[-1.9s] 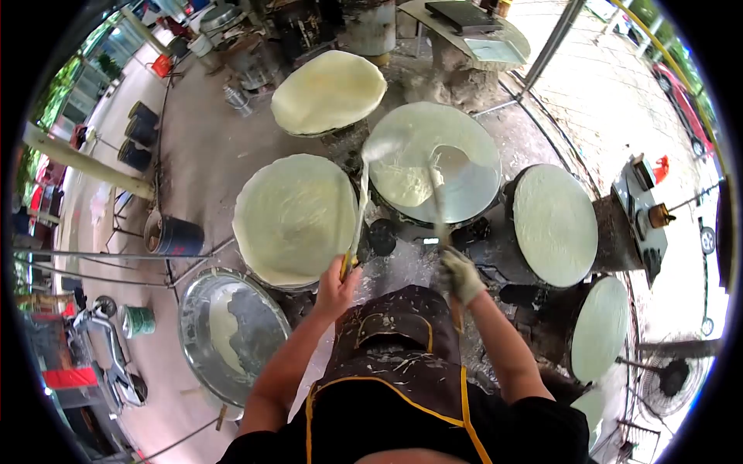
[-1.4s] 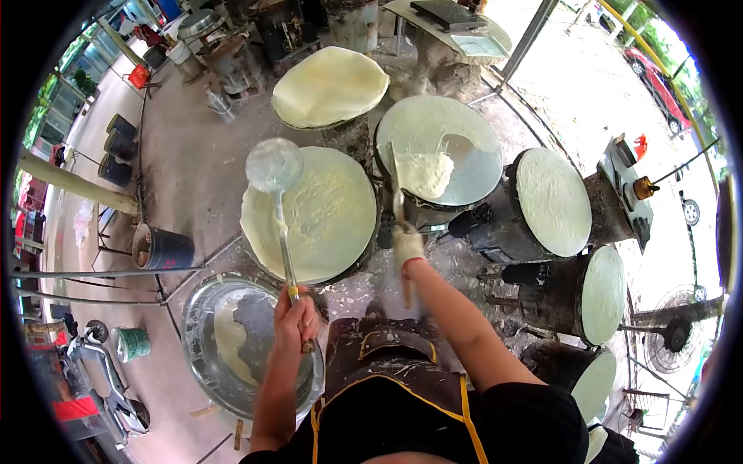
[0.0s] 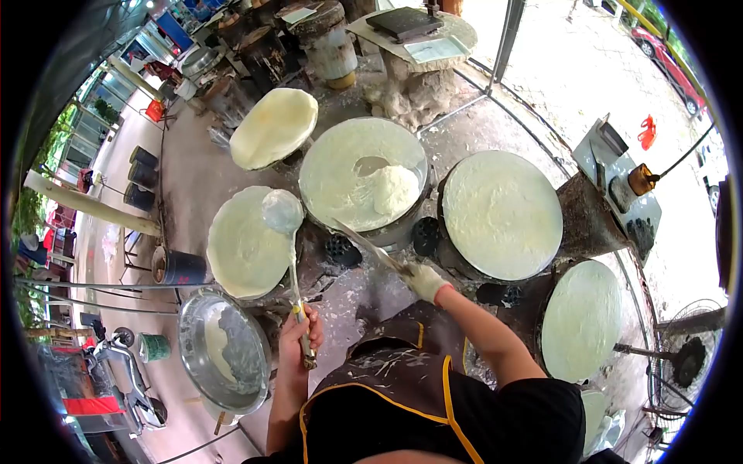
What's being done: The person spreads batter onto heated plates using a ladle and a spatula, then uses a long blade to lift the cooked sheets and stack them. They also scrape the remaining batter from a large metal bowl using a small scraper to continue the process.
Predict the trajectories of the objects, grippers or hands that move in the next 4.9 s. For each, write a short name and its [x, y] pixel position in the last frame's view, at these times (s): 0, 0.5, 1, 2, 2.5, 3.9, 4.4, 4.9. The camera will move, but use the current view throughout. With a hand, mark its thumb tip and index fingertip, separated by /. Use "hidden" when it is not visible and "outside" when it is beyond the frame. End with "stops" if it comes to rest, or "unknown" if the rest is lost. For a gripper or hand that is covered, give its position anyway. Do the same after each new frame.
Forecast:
long-handled metal ladle: [293, 262] [288, 262] [290, 255] [335, 215] [292, 238] [168, 323] [173, 280] [180, 258]
long spreading blade with wooden handle: [389, 262] [388, 211] [406, 213] [381, 229] [371, 231] [211, 159] [215, 125] [227, 157]
large round pale pancake sheet: [251, 242] [251, 242] [251, 242] [251, 242] [251, 242] [208, 219] [225, 97] [252, 128]
left hand: [306, 320]/[308, 312] [291, 310]/[294, 303] [290, 293]/[293, 290] [349, 250]/[344, 254] [295, 271]/[296, 274] [178, 339]/[179, 343] [181, 300]/[181, 300] [187, 281]/[189, 278]
right hand: [404, 276]/[408, 270] [394, 231]/[394, 220] [404, 215]/[406, 214] [386, 246]/[385, 244] [379, 240]/[377, 233] [211, 177]/[214, 178] [220, 116]/[222, 113] [234, 149]/[235, 148]

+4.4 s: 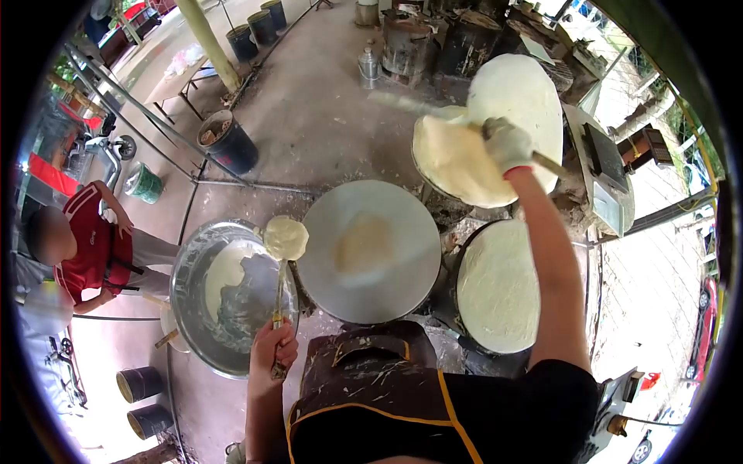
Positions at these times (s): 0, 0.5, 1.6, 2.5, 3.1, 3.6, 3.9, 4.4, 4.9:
long-handled metal ladle: [282, 281] [319, 267] [381, 238] [335, 226] [293, 232] [259, 217] [231, 262] [218, 318] [225, 340]
long spreading blade with wooden handle: [474, 128] [431, 155] [413, 297] [403, 273] [389, 267] [368, 257] [375, 254] [379, 292] [402, 284]
large round pale pancake sheet: [511, 116] [474, 154] stops
left hand: [285, 326]/[285, 325] [321, 319]/[322, 313] [356, 275]/[355, 264] [298, 263]/[308, 240] [256, 269]/[267, 248] [262, 276]/[262, 267] [253, 309]/[253, 303] [247, 354]/[246, 348] [255, 374]/[255, 367]
right hand: [493, 132]/[493, 127] [448, 158]/[447, 155] [404, 327]/[414, 317] [393, 286]/[395, 280] [391, 280]/[390, 272] [372, 269]/[371, 266] [384, 267]/[381, 262] [409, 295]/[407, 297] [431, 288]/[428, 290]

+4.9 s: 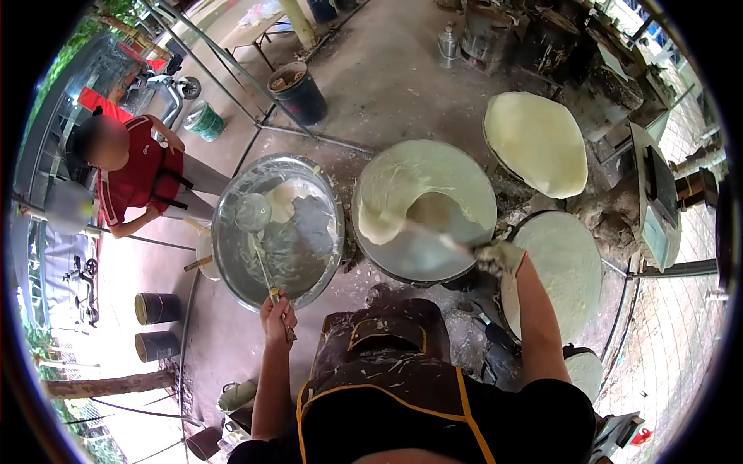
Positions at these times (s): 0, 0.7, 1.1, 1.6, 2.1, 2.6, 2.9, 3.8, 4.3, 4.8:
long-handled metal ladle: [262, 258] [260, 273] [228, 269] [214, 269] [224, 278] [284, 314] [319, 332] [309, 301] [324, 299] [347, 318]
long spreading blade with wooden handle: [453, 245] [426, 280] [344, 264] [355, 277] [366, 283] [426, 310] [451, 300] [466, 294] [461, 266] [463, 260]
left hand: [283, 299]/[284, 292] [269, 314]/[274, 305] [227, 305]/[233, 299] [212, 305]/[216, 301] [221, 317]/[226, 311] [280, 357]/[287, 352] [312, 375]/[318, 370] [296, 342]/[300, 339] [313, 334]/[316, 333] [339, 354]/[341, 353]
right hand: [480, 255]/[477, 257] [444, 297]/[442, 299] [347, 281]/[347, 278] [339, 285]/[342, 281] [363, 300]/[366, 295] [421, 328]/[426, 324] [446, 314]/[450, 309] [450, 296]/[457, 287] [463, 279]/[466, 270] [464, 265]/[463, 256]

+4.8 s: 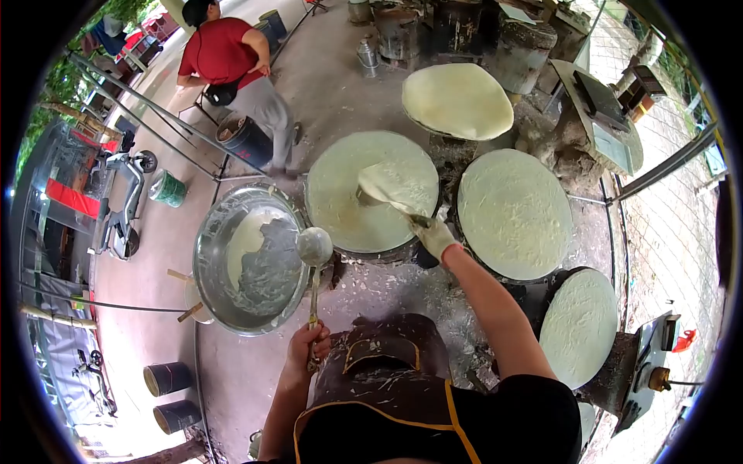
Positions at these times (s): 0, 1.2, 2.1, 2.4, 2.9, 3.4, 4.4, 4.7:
long-handled metal ladle: [315, 288] [286, 252] [447, 442] outside outside outside outside outside
long spreading blade with wooden handle: [416, 217] [409, 245] outside outside outside outside outside outside
left hand: [317, 325]/[319, 324] [289, 289]/[289, 294] [412, 445]/[408, 445] outside outside outside outside outside
right hand: [418, 221]/[415, 215] [401, 264]/[402, 257] outside outside outside outside unknown

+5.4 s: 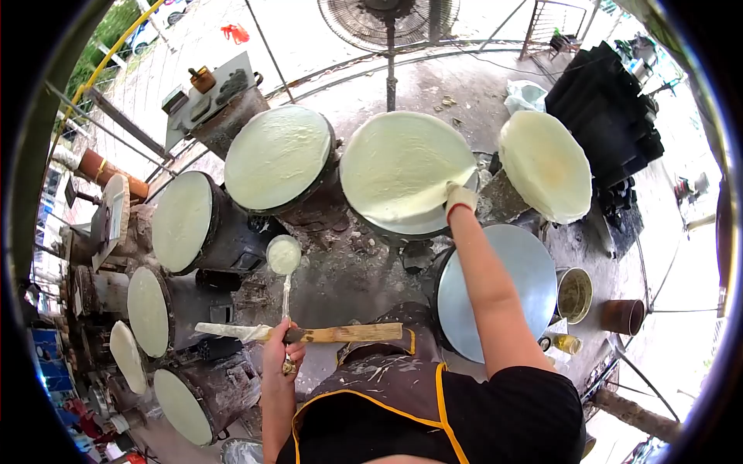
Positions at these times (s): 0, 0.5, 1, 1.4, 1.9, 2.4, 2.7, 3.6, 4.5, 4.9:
long-handled metal ladle: [287, 293] [269, 300] [299, 286] [318, 267] [315, 270] [269, 317] [249, 405] outside outside outside
long spreading blade with wooden handle: [300, 334] [283, 335] [315, 321] [331, 310] [331, 319] [297, 350] [271, 422] outside outside outside
large round pale pancake sheet: [406, 172] [407, 149] [590, 143] [547, 165] stops
left hand: [284, 320]/[291, 326] [270, 322]/[276, 328] [296, 307]/[302, 314] [309, 294]/[319, 301] [309, 301]/[319, 307] [285, 340]/[293, 345] [271, 410]/[280, 413] outside outside outside
right hand: [447, 188]/[455, 191] [455, 153]/[456, 153] [612, 103]/[609, 99] [547, 176]/[543, 173] [457, 169]/[470, 158] [336, 280]/[326, 272] [296, 419]/[276, 405] outside/[249, 461] outside outside

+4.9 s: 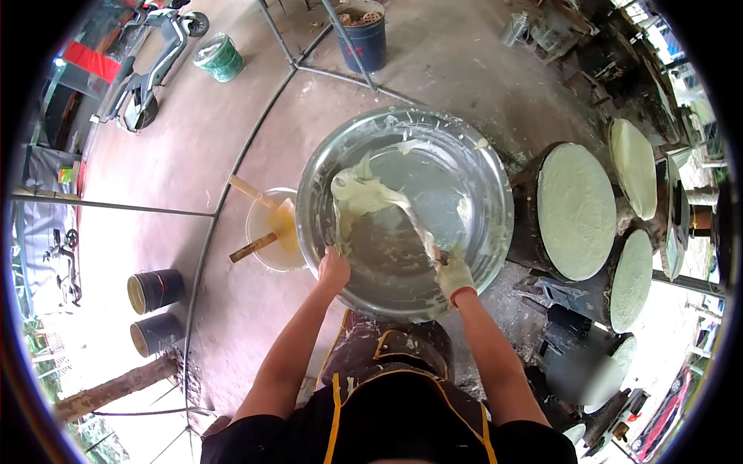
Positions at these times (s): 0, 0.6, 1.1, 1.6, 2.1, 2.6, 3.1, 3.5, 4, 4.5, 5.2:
long-handled metal ladle: [338, 220] [324, 231] [206, 285] [57, 321] [340, 305] [624, 435] outside outside outside outside outside
long spreading blade with wooden handle: [430, 244] [414, 248] [472, 292] [541, 351] [439, 317] [572, 450] outside outside outside outside outside
left hand: [342, 258]/[334, 254] [326, 297]/[320, 300] [254, 393]/[257, 393] [170, 438]/[180, 438] [325, 342]/[315, 356] outside outside outside outside outside outside
right hand: [435, 267]/[437, 262] [426, 271]/[420, 260] [484, 332]/[470, 297] [529, 402]/[522, 358] [442, 341]/[443, 317] outside/[551, 452] outside outside outside outside outside

